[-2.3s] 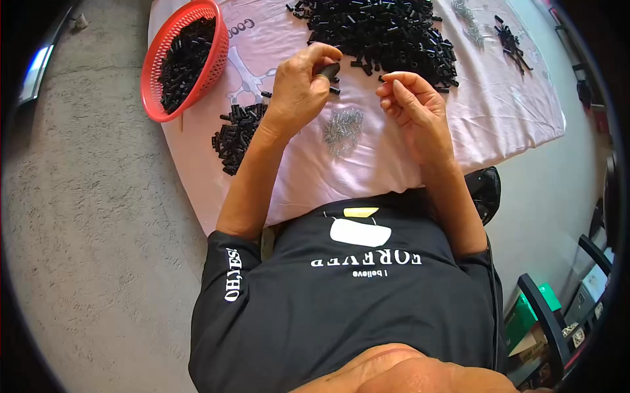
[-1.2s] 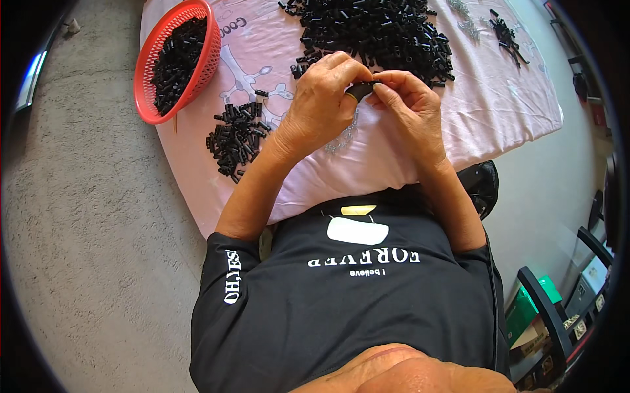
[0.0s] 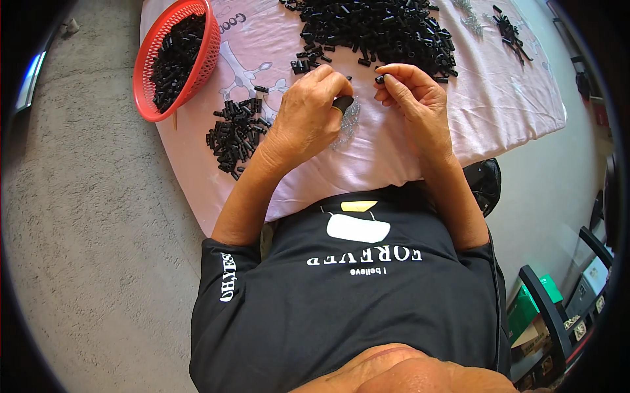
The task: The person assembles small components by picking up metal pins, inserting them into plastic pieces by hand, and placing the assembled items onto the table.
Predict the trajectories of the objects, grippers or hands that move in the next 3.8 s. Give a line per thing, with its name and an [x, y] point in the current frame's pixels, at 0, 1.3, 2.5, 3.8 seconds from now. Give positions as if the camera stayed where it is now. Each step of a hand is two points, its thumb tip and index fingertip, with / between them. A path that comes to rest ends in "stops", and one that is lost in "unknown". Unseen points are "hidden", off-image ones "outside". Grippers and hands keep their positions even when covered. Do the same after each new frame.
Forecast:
black plastic insert: hidden [342, 79] hidden [372, 88]
left hand: [335, 104]/[343, 95] [327, 84]/[336, 74] [343, 81]/[348, 72] [361, 97]/[363, 90]

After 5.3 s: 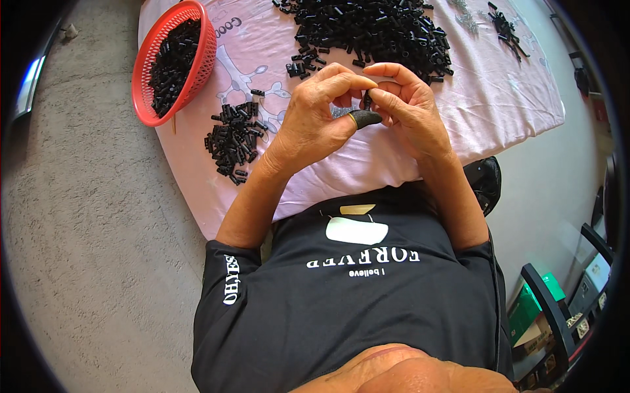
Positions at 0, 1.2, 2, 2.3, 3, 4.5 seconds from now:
black plastic piece: [367, 98] [353, 97] hidden hidden hidden hidden
black plastic piece: hidden hidden [326, 84] [326, 85] hidden [362, 94]
left hand: [361, 113]/[374, 88] [345, 108]/[354, 85] [282, 100]/[290, 86] [310, 95]/[324, 81] [352, 96]/[357, 85] [338, 93]/[347, 83]
right hand: [371, 89]/[365, 72] [357, 117]/[347, 80] [380, 81]/[365, 74] [378, 83]/[364, 76] [367, 91]/[359, 84] [362, 99]/[357, 92]

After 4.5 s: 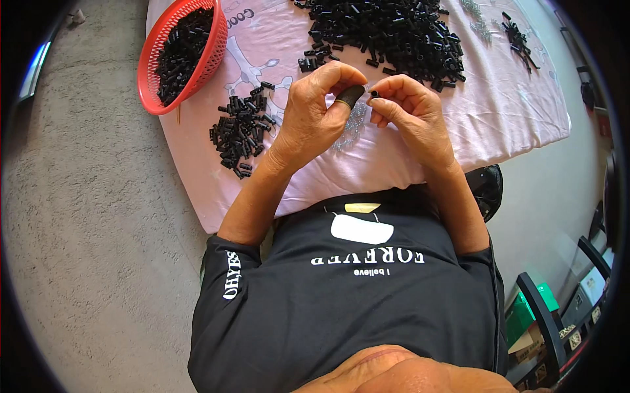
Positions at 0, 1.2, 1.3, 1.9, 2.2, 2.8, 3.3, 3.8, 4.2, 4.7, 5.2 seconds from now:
black plastic insert: hidden hidden hidden hidden hidden hidden hidden hidden [340, 78] [361, 90] [365, 95]
left hand: [350, 92]/[360, 82] [342, 97]/[350, 86] [344, 97]/[352, 86] [355, 101]/[363, 92] [348, 104]/[362, 92] [345, 89]/[345, 83] [310, 82]/[317, 71] [315, 83]/[335, 63] [319, 88]/[335, 73] [346, 98]/[356, 85] [347, 104]/[360, 89]

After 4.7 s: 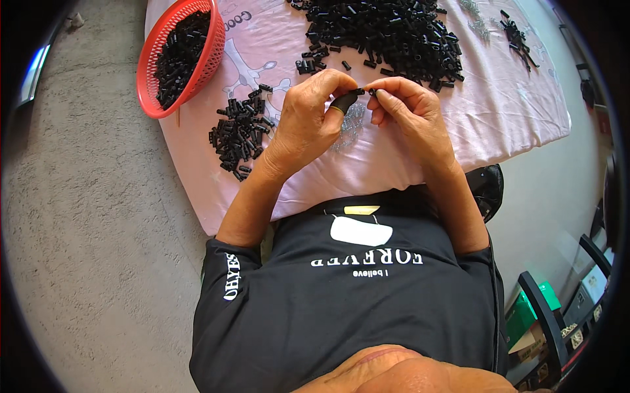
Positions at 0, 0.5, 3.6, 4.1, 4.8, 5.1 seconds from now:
black plastic insert: hidden hidden [332, 72] [350, 79] [368, 94] [370, 95]
left hand: [344, 100]/[354, 86] [345, 105]/[358, 90] [325, 80]/[326, 70] [338, 88]/[341, 79] [354, 100]/[362, 89] [344, 105]/[362, 92]

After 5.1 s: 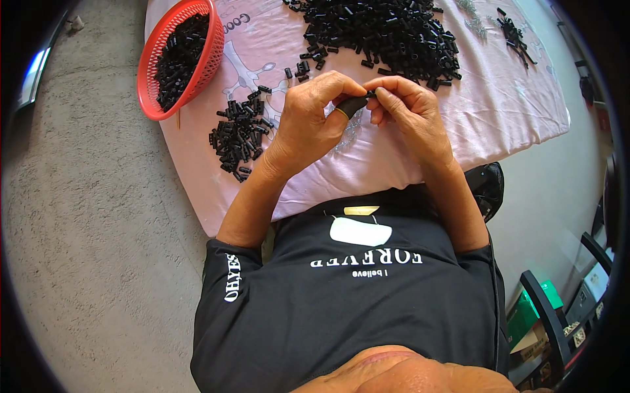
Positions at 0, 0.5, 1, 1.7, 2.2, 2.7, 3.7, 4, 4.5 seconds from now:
black plastic piece: [371, 93] [375, 95] [375, 98] [373, 102] [375, 106] [378, 109] [255, 101] hidden hidden
black plastic insert: [367, 95] [372, 99] [373, 103] [373, 108] [376, 111] [379, 114] hidden hidden hidden
left hand: [341, 105]/[360, 92] [350, 108]/[366, 99] [355, 111]/[369, 92] [358, 119]/[374, 91] [363, 122]/[377, 96] [359, 126]/[378, 99] [254, 114]/[255, 91] [287, 113]/[296, 95] [340, 115]/[357, 100]
right hand: [378, 90]/[365, 87] [381, 88]/[373, 90] [381, 90]/[369, 86] [376, 94]/[370, 82] [376, 100]/[371, 83] [379, 103]/[375, 92] [401, 77]/[385, 69] [385, 87]/[378, 78] [383, 87]/[375, 81]

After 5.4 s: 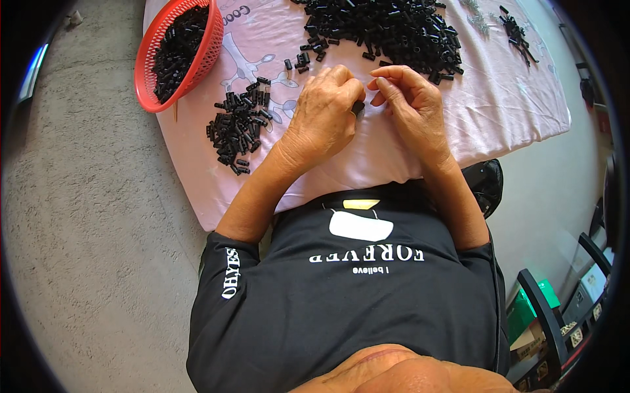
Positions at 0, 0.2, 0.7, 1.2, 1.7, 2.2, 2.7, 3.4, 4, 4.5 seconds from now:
small metal pin: hidden hidden [360, 93] [360, 92] [364, 91] [360, 91] [360, 92] [364, 85] [379, 78] [377, 80]
left hand: [343, 107]/[357, 95] [344, 102]/[355, 90] [352, 95]/[355, 84] [352, 97]/[354, 85] [351, 104]/[358, 93] [345, 99]/[344, 98] [349, 96]/[350, 90] [345, 88]/[355, 76] [296, 60]/[307, 47] [333, 80]/[343, 71]
right hand: [378, 83]/[372, 76] [372, 87]/[368, 80] [365, 100]/[361, 92] [366, 100]/[363, 90] [368, 100]/[364, 86] [365, 104]/[361, 88] [362, 101]/[363, 95] [371, 90]/[367, 87] [387, 82]/[382, 76] [384, 82]/[379, 77]

